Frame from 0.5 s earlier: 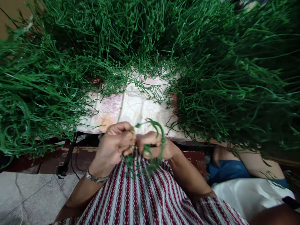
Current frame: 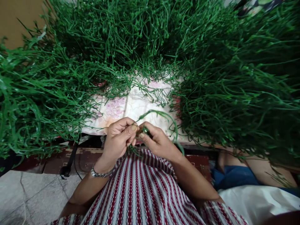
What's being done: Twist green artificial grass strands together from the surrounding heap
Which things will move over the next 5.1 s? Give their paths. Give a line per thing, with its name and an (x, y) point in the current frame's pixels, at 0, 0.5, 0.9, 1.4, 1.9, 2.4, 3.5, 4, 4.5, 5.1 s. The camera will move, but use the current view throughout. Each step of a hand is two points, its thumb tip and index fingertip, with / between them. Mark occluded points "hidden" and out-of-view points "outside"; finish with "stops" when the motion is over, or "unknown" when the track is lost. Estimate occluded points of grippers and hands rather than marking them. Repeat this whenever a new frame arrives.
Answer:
long green grass strand: (148, 112) (149, 112) (142, 104) (127, 100) (136, 112) (134, 113) (146, 121) (151, 149) (123, 112) (134, 113)
small bunch of green grass bits: (145, 131) (146, 140) (167, 137) (147, 129) (148, 125) (146, 127) (149, 131) (148, 154) (165, 133) (143, 133)
left hand: (138, 124)/(137, 130) (142, 129)/(139, 131) (132, 120)/(131, 124) (132, 103)/(129, 108) (141, 126)/(140, 119) (138, 131)/(135, 129) (140, 137)/(135, 138) (139, 156)/(131, 159) (127, 127)/(123, 127) (137, 130)/(131, 133)
right hand: (140, 133)/(140, 135) (137, 146)/(139, 149) (157, 140)/(156, 146) (140, 129)/(139, 128) (141, 127)/(140, 124) (139, 129)/(141, 130) (141, 135)/(140, 136) (148, 157)/(152, 160) (155, 137)/(149, 135) (134, 138)/(137, 135)

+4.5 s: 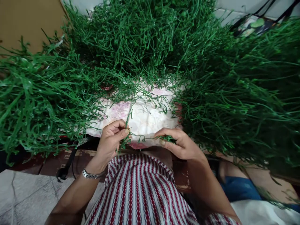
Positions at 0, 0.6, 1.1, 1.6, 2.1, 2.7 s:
long green grass strand: (129, 116) (139, 117) (138, 107) (140, 113) (132, 110) (128, 105)
small bunch of green grass bits: (168, 138) (146, 136) (149, 138) (148, 141) (149, 136) (148, 137)
left hand: (132, 130)/(127, 130) (141, 134)/(136, 136) (138, 134)/(136, 136) (140, 131)/(135, 134) (135, 125)/(131, 130) (136, 123)/(133, 130)
right hand: (158, 141)/(152, 139) (138, 141)/(140, 139) (139, 145)/(140, 145) (139, 146)/(136, 146) (142, 137)/(141, 137) (137, 143)/(143, 140)

